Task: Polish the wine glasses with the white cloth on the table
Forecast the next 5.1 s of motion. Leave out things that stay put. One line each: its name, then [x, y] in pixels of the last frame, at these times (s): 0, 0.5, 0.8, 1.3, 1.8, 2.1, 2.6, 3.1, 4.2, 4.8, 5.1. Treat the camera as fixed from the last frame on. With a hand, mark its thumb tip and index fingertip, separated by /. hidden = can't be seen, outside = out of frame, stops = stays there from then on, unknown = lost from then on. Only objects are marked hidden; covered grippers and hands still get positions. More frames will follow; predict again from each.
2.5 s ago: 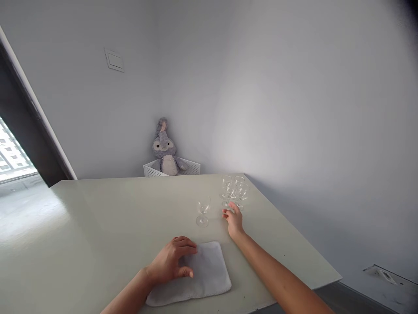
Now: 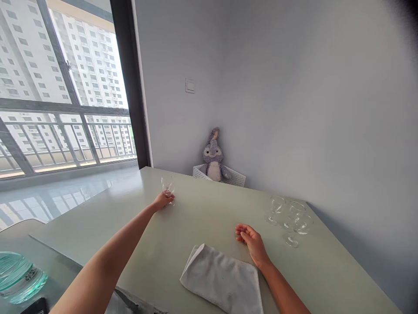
wide clear stemmed glass: [168, 192] [157, 193] stops
small clear wine glass: [276, 208] [276, 208] [276, 209] [260, 208] [219, 209] [216, 206] [189, 195] [173, 190] stops
small clear wine glass: [297, 229] [297, 229] [297, 229] [297, 229] [297, 229] [297, 229] [295, 229] [293, 229] [228, 219] [188, 206] [172, 198]
small clear wine glass: [295, 215] [295, 215] [295, 215] [295, 215] [295, 215] [295, 215] [295, 215] [295, 215] [293, 214] [270, 219] [257, 221]
left hand: [173, 199]/[173, 198] [165, 198]/[162, 196] unknown
right hand: [240, 232]/[238, 226] [244, 229]/[241, 225] [267, 221]/[274, 213] [252, 218]/[254, 211] [259, 236]/[258, 231] [299, 237]/[312, 237] [286, 234]/[290, 232] [284, 236]/[287, 233] [286, 223]/[294, 218] [261, 227]/[260, 223] [249, 229]/[247, 226]

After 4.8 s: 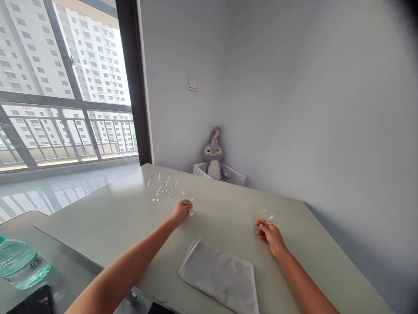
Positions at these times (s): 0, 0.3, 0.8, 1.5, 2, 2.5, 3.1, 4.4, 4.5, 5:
white cloth: [219, 275] [219, 275] [219, 275] [219, 275] [219, 275] [219, 275] [219, 275] [205, 222] [211, 213] [263, 207]
small clear wine glass: [188, 202] [172, 194] [170, 191] stops
small clear wine glass: [268, 217] [255, 219] [241, 223] [203, 216] [166, 211] [155, 202] [154, 200] [156, 195] stops
left hand: [194, 206]/[192, 205] [178, 197]/[176, 197] [172, 196]/[172, 194] [205, 233]/[207, 223] [171, 214]/[172, 212] [161, 208]/[161, 208] [161, 206]/[160, 202] unknown
right hand: [259, 225]/[258, 221] [247, 227]/[246, 223] [234, 229]/[231, 226] unknown

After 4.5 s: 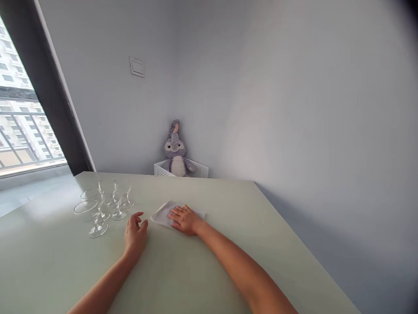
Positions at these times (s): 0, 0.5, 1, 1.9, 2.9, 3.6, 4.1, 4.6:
white cloth: [175, 216] [225, 196] [270, 218] [177, 272] [225, 222] [221, 224] [217, 218] [202, 243]
small clear wine glass: [91, 217] [91, 217] [91, 217] [91, 217] [91, 217] [99, 216] [167, 213] [181, 218]
left hand: [145, 220]/[143, 214] [145, 220]/[142, 214] [147, 221]/[144, 214] [143, 223]/[140, 215] [101, 227]/[98, 228] [86, 221]/[101, 219] [160, 209]/[164, 211] [186, 217]/[184, 214]
right hand: [173, 225]/[170, 216] [223, 198]/[221, 192] [264, 216]/[264, 211] [168, 303]/[164, 274] [213, 222]/[215, 216] [214, 223]/[213, 222] [224, 212]/[217, 214] [199, 229]/[195, 218]

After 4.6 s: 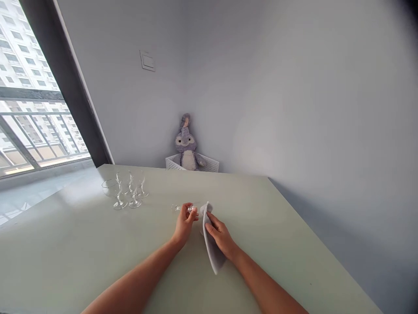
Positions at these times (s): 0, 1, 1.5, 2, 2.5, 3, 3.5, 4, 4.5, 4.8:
white cloth: [212, 235] [224, 239] [223, 239] [227, 245] [220, 241] [213, 242] [216, 228] [209, 219] [218, 235] [216, 229]
small clear wine glass: [191, 210] [208, 218] [208, 220] [207, 230] [206, 223] [203, 222] [203, 224] [204, 227] [209, 231] [210, 221]
left hand: [196, 209]/[193, 206] [202, 218]/[206, 209] [204, 223]/[205, 220] [204, 229]/[199, 243] [205, 228]/[202, 224] [206, 230]/[199, 221] [203, 232]/[199, 233] [199, 228]/[197, 232] [201, 234]/[207, 230] [201, 233]/[208, 230]
right hand: [208, 222]/[204, 210] [216, 219]/[211, 222] [216, 223]/[212, 222] [219, 238]/[212, 234] [213, 231]/[208, 224] [210, 224]/[207, 221] [217, 227]/[206, 222] [203, 236]/[202, 218] [225, 210]/[215, 212] [231, 209]/[216, 213]

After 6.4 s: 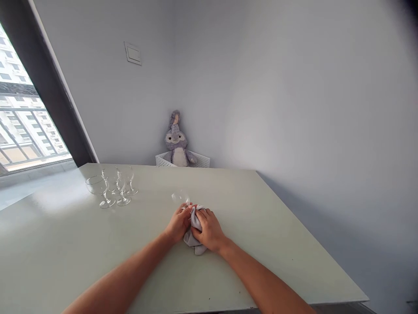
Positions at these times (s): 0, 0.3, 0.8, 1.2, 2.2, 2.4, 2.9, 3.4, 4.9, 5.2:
white cloth: [195, 230] [199, 231] [194, 232] [197, 230] [199, 221] [199, 221] [199, 221] [196, 224] [207, 219] [198, 225]
small clear wine glass: [120, 192] [120, 192] [120, 192] [120, 192] [120, 192] [120, 192] [120, 192] [119, 194] [200, 194] [189, 203]
small clear wine glass: [182, 203] [187, 201] [179, 201] [166, 190] [234, 178] [238, 178] stops
left hand: [192, 206]/[193, 205] [182, 199]/[186, 198] [179, 196]/[182, 196] [164, 188]/[168, 188] [179, 198]/[176, 194] [176, 198]/[174, 195] [169, 197]/[167, 194] [128, 190]/[109, 192] [182, 199]/[182, 194] [185, 199]/[189, 196]
right hand: [195, 227]/[192, 213] [198, 224]/[195, 211] [194, 228]/[191, 210] [193, 225]/[193, 217] [233, 186]/[232, 187] [237, 186]/[236, 187] [240, 191]/[244, 189] [187, 218]/[195, 217] [210, 196]/[205, 206] [202, 202]/[199, 208]

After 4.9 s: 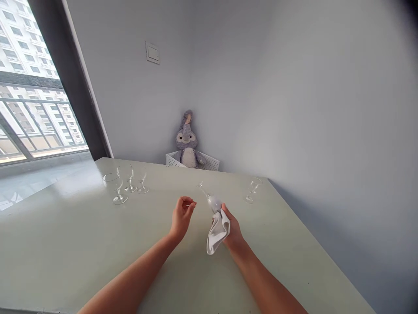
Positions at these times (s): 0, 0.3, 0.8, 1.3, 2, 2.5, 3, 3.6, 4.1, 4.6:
white cloth: [218, 227] [209, 232] [205, 237] [204, 233] [211, 233] [221, 237] [241, 203] [221, 220] [208, 224] [200, 230]
small clear wine glass: [211, 200] [199, 207] [199, 206] [200, 208] [204, 210] [207, 219] [203, 203] [210, 211] [209, 207] [208, 204]
left hand: [193, 203]/[193, 198] [196, 204]/[200, 201] [195, 202]/[200, 197] [195, 203]/[201, 201] [198, 211]/[205, 204] [202, 222]/[200, 229] [198, 207]/[204, 214] [207, 221]/[208, 219] [206, 225]/[208, 216] unknown
right hand: [222, 203]/[216, 213] [214, 208]/[210, 214] [209, 213]/[206, 216] [209, 214]/[206, 216] [215, 209]/[213, 213] [218, 228]/[209, 227] [244, 209]/[235, 196] [218, 192]/[216, 205] [220, 207]/[213, 214] [210, 216]/[202, 219]

